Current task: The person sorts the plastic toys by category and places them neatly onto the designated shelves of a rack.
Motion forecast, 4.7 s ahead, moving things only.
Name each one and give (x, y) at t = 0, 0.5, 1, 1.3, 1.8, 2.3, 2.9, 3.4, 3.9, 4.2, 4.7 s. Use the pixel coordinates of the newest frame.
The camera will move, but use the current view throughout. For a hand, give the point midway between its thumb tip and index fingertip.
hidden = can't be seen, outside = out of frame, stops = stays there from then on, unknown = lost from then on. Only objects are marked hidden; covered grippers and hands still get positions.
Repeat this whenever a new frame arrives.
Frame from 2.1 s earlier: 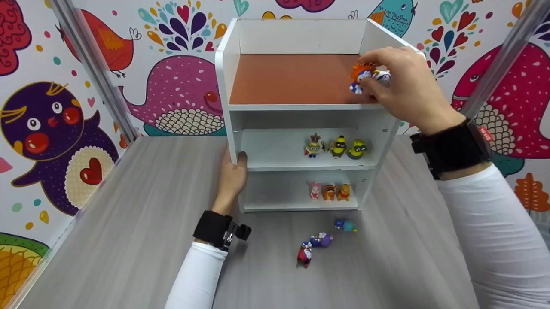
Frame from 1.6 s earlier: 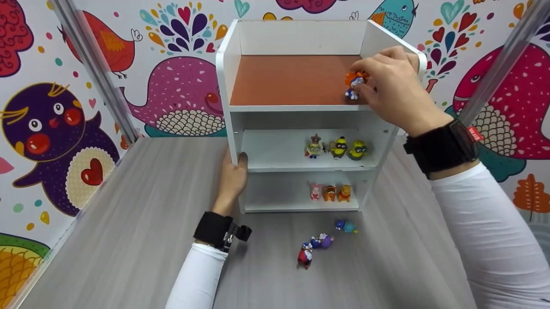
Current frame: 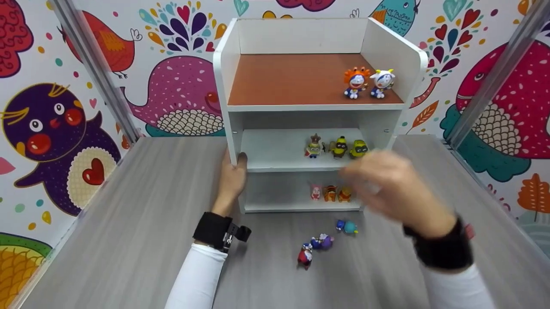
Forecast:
Doraemon figure with purple hat: (322, 242) (322, 242) (316, 243) (317, 244) (317, 243) (314, 234) (313, 220) (310, 213) (316, 209) (318, 207) (336, 167)
right hand: (343, 177) (306, 241) (310, 250) (314, 247) (319, 247) (315, 240) (306, 226) (304, 220) (311, 219) (305, 215) (329, 173)

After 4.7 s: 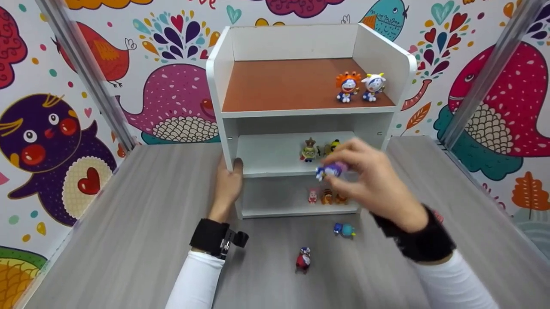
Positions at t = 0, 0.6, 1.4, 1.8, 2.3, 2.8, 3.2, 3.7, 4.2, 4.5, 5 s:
Doraemon figure with purple hat: (331, 171) (329, 84) (320, 90) stops
Doraemon figure with teal hat: (345, 230) (345, 230) (345, 230) (345, 230) (345, 230) (345, 230) (345, 230) (345, 230) (341, 228) (339, 227) (332, 222)
right hand: (324, 177) (323, 81) (315, 85) (314, 84) (338, 88) (336, 174) (336, 218) (341, 225) (347, 234) (347, 236) (331, 229)

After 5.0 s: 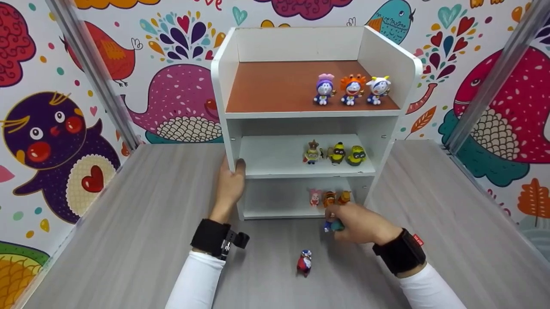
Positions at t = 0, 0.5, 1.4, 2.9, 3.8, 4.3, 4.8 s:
Doraemon figure with teal hat: (333, 225) (329, 221) (312, 166) (301, 91) stops
right hand: (332, 232) (328, 227) (312, 171) (296, 88) (296, 188) (303, 266) (309, 270)

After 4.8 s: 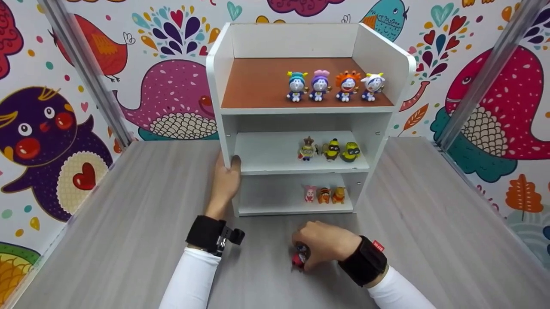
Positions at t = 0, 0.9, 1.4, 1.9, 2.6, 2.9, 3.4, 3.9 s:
Doraemon figure with red hat: (300, 257) (294, 247) (291, 239) (286, 232) (291, 215) (287, 148) (272, 82) (270, 88)
right hand: (303, 265) (299, 255) (290, 247) (279, 241) (284, 219) (283, 150) (272, 81) (269, 83)

